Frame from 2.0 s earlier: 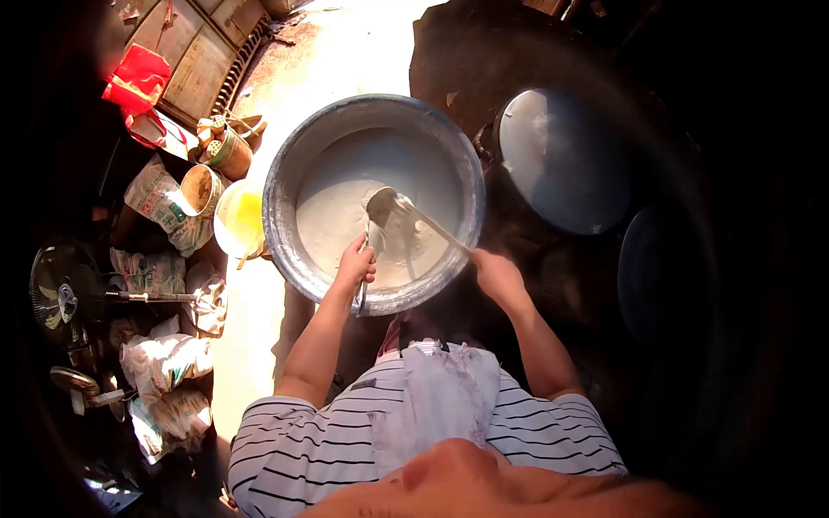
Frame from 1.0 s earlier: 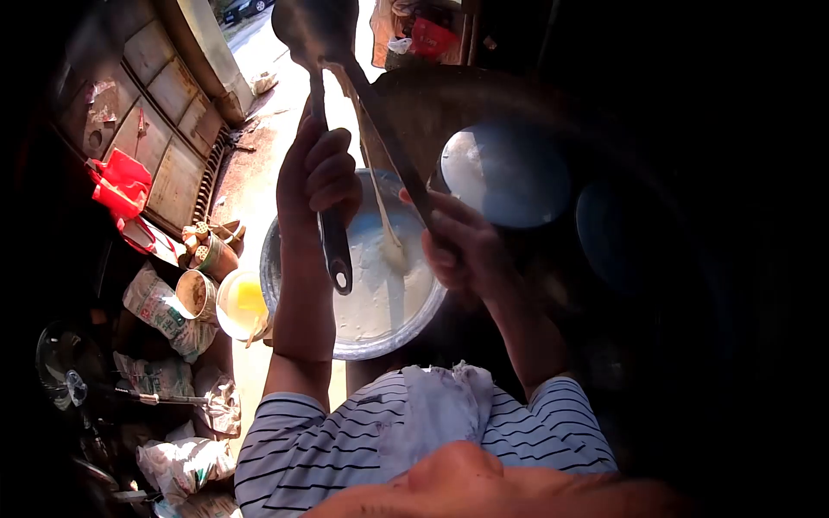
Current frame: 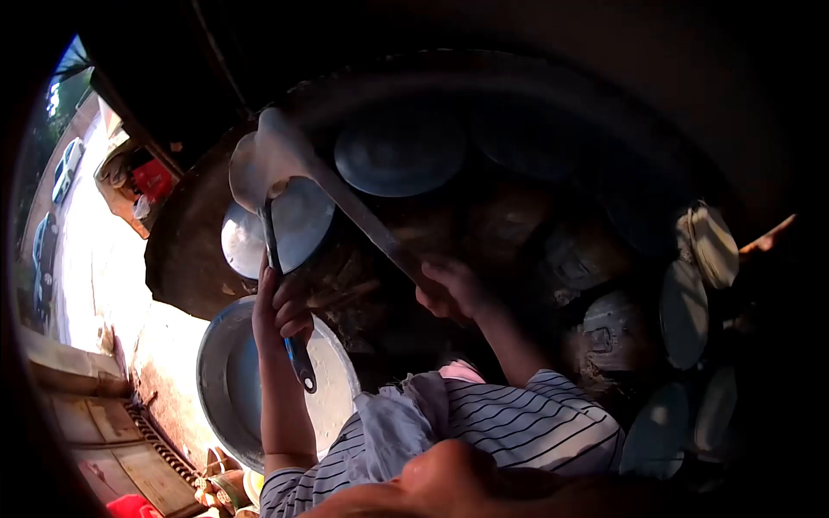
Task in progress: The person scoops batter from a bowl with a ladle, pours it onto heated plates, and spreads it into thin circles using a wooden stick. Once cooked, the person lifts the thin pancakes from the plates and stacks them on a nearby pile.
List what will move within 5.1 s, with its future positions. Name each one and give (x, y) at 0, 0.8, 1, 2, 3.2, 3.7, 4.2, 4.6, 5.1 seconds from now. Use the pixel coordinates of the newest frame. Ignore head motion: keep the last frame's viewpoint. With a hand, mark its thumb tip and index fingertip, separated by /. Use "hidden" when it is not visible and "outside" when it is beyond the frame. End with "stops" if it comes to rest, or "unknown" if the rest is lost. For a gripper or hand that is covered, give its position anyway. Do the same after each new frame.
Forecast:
metal ladle: (271, 240) (670, 215) (668, 222) (646, 181) (622, 159) (623, 166) (614, 171) (612, 176) (605, 202)
flat wooden stick: (359, 211) (663, 256) (665, 252) (665, 230) (650, 206) (667, 193) (637, 177) (624, 180) (641, 212)
left hand: (274, 270)/(276, 239) (666, 214)/(668, 215) (669, 223)/(672, 222) (638, 188)/(646, 180) (625, 170)/(619, 159) (630, 183)/(619, 165) (622, 189)/(609, 169) (616, 204)/(607, 184) (611, 228)/(600, 210)
right hand: (423, 264)/(404, 261) (636, 268)/(643, 271) (636, 267)/(647, 265) (641, 243)/(647, 236) (657, 233)/(659, 222) (666, 223)/(664, 214) (652, 209)/(649, 200) (648, 214)/(641, 205) (665, 232)/(660, 221)

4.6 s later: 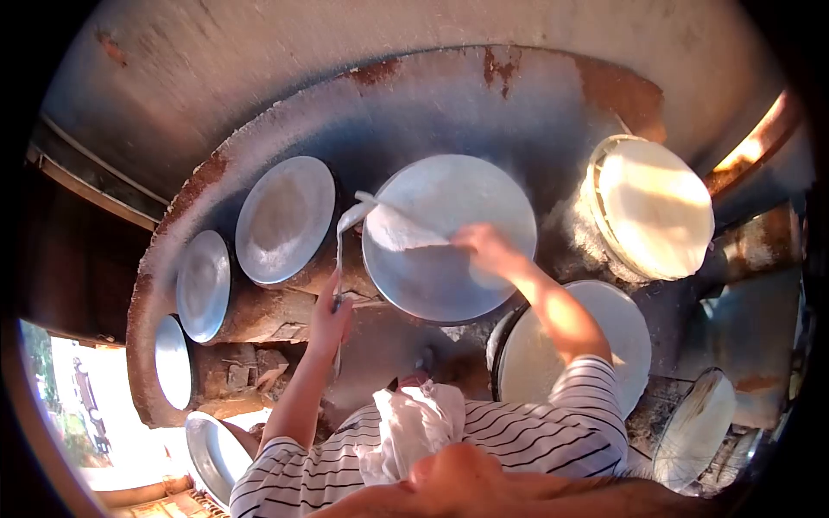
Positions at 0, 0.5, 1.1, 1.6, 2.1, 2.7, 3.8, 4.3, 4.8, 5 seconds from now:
metal ladle: (339, 256) (326, 309) (288, 279) (222, 283) (252, 292) (368, 300) (307, 288) (272, 238) (277, 194) (265, 193)
flat wooden stick: (412, 218) (452, 261) (463, 303) (388, 307) (437, 302) hidden (441, 299) (317, 238) (295, 202) (293, 211)
left hand: (348, 302)/(335, 272) (331, 350)/(324, 321) (287, 311)/(293, 276) (223, 312)/(226, 276) (251, 325)/(256, 290) (356, 329)/(372, 290) (301, 283)/(290, 295) (273, 236)/(264, 243) (275, 206)/(280, 188) (264, 207)/(269, 189)
right hand: (482, 250)/(462, 240) (519, 273)/(503, 259) (462, 350)/(459, 336) (369, 322)/(384, 314) (416, 349)/(429, 337) (463, 360)/(475, 343) (418, 352)/(428, 337) (311, 296)/(319, 280) (291, 251)/(297, 235) (291, 263)/(291, 248)

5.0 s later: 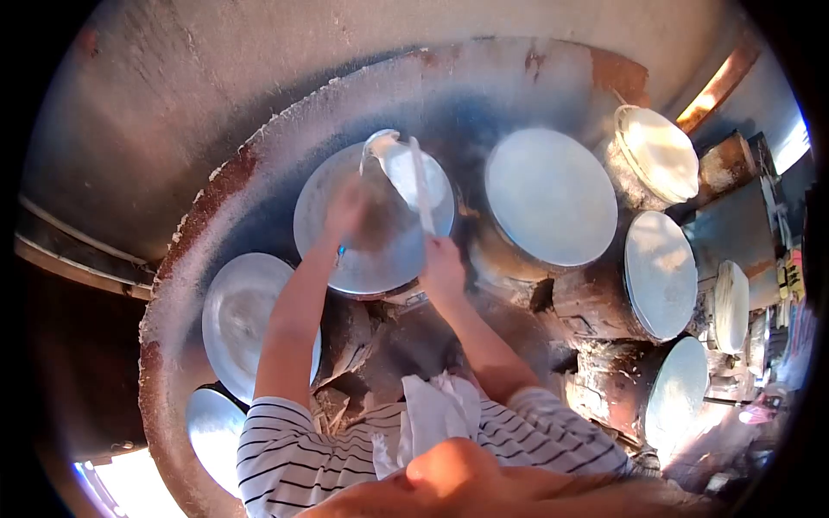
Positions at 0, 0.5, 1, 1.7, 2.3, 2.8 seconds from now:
metal ladle: (360, 179) (302, 199) (266, 239) (287, 252) (292, 266) (301, 295)
flat wooden stick: (422, 190) (422, 169) (381, 171) (347, 196) (345, 179) (387, 228)
left hand: (365, 196)/(360, 174) (298, 202)/(302, 218) (269, 254)/(262, 233) (316, 261)/(284, 252) (323, 269)/(286, 272) (334, 294)/(300, 293)
right hand: (431, 252)/(426, 234) (425, 233)/(420, 216) (424, 218)/(412, 207) (409, 204)/(396, 205) (404, 175)/(393, 177) (437, 183)/(421, 189)

